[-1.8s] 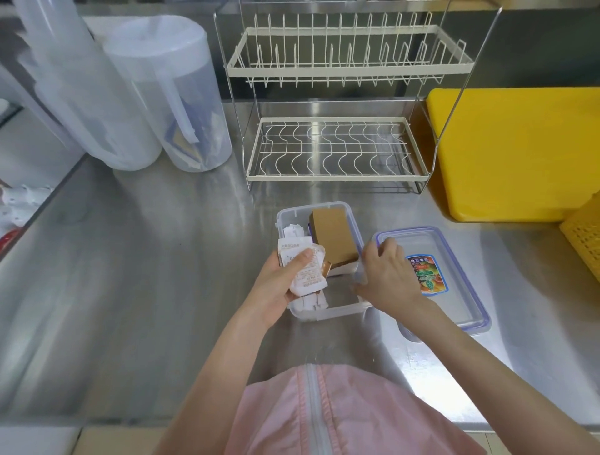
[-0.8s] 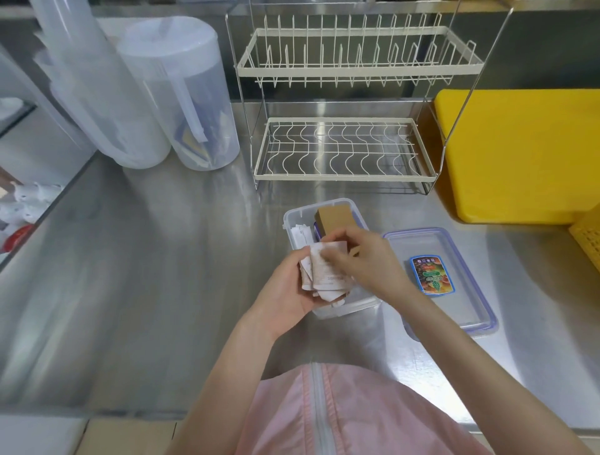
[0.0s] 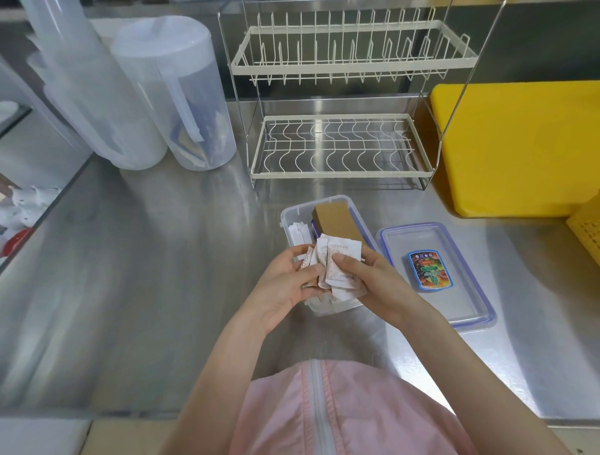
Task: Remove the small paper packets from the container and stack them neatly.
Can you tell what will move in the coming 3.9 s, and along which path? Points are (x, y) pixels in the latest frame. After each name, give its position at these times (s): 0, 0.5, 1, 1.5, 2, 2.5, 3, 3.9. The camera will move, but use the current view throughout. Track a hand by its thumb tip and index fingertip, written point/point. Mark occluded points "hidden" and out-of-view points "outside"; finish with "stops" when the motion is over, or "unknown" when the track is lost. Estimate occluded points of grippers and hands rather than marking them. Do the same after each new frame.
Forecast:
stack of small paper packets: (334, 265) (348, 256) (339, 260) (340, 255) (334, 261) (332, 260) (335, 256) (320, 272)
left hand: (324, 268)/(325, 246) (302, 251)/(301, 234) (329, 260)/(332, 251) (337, 277)/(336, 270) (315, 234)/(312, 225) (316, 245)/(332, 235) (281, 233)/(293, 228) (332, 250)/(350, 247)
right hand: (333, 255)/(322, 244) (347, 246)/(342, 237) (328, 252)/(319, 250) (334, 253)/(319, 241) (337, 253)/(326, 241) (328, 252)/(320, 240) (341, 250)/(334, 235) (327, 253)/(314, 248)

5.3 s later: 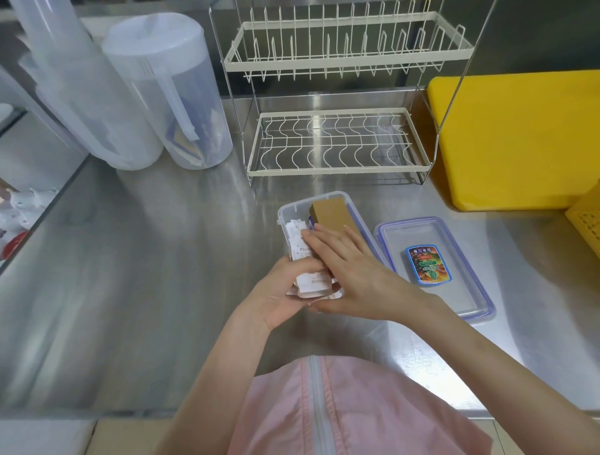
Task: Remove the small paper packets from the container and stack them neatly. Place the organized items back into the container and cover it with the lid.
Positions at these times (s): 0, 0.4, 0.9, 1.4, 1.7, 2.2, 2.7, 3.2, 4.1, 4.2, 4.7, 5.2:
stack of small paper packets: (314, 273) (315, 272) (324, 269) (333, 262) (339, 260) (358, 266) (357, 279) (356, 283) (344, 286) (344, 286) (344, 286) hidden
clear blue-rimmed lid with colorful label: (432, 269) (432, 269) (432, 269) (432, 269) (432, 269) (432, 269) (432, 269) (432, 269) (432, 269) (432, 269) (430, 270) (410, 218)
left hand: (329, 265)/(338, 251) (334, 274)/(341, 262) (341, 266)/(351, 255) (345, 263)/(354, 250) (341, 268)/(340, 255) (352, 268)/(340, 255) (349, 275)/(347, 272) (344, 277)/(340, 267) (368, 238)/(375, 247) (394, 241)/(402, 247) (428, 272)/(406, 267) (382, 226)/(366, 194)
right hand: (303, 301)/(299, 229) (311, 301)/(301, 234) (309, 299)/(304, 234) (332, 285)/(326, 233) (331, 285)/(329, 232) (366, 258)/(363, 243) (377, 257)/(372, 254) (368, 263)/(366, 259) (398, 249)/(393, 235) (421, 249)/(417, 234) (453, 280)/(464, 266) (439, 237)/(449, 216)

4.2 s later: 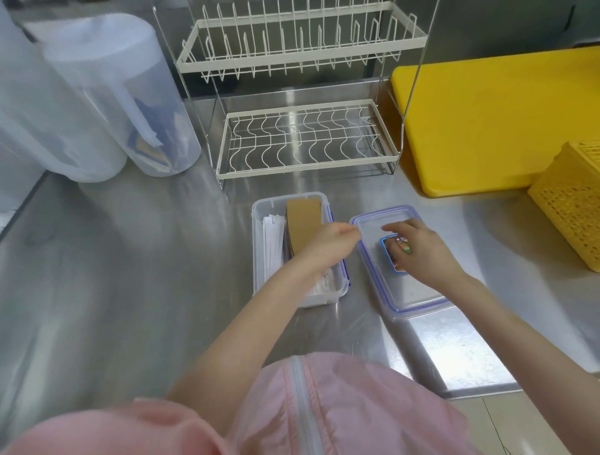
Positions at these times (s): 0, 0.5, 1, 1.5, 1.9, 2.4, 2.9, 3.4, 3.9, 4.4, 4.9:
clear plastic container: (299, 250) (299, 250) (299, 250) (299, 250) (299, 250) (294, 250) (295, 251) (304, 249) (309, 268) stops
clear blue-rimmed lid with colorful label: (403, 258) (403, 258) (376, 210) (290, 243) (291, 244) (293, 242) (294, 242) (301, 240) (310, 259) stops
left hand: (363, 234)/(371, 239) (400, 261)/(381, 258) (350, 220)/(333, 189) (260, 264)/(247, 233) (255, 270)/(255, 236) (257, 259)/(259, 240) (260, 257)/(258, 243) (271, 260)/(262, 251) (239, 239)/(220, 235) (254, 257)/(248, 258) (252, 263)/(248, 276)
right hand: (392, 239)/(388, 224) (426, 266)/(436, 251) (407, 226)/(415, 204) (330, 250)/(330, 225) (330, 252)/(328, 229) (333, 249)/(334, 227) (331, 245)/(344, 240) (343, 234)/(337, 223) (340, 224)/(329, 236) (340, 218)/(339, 201) (358, 252)/(363, 266)

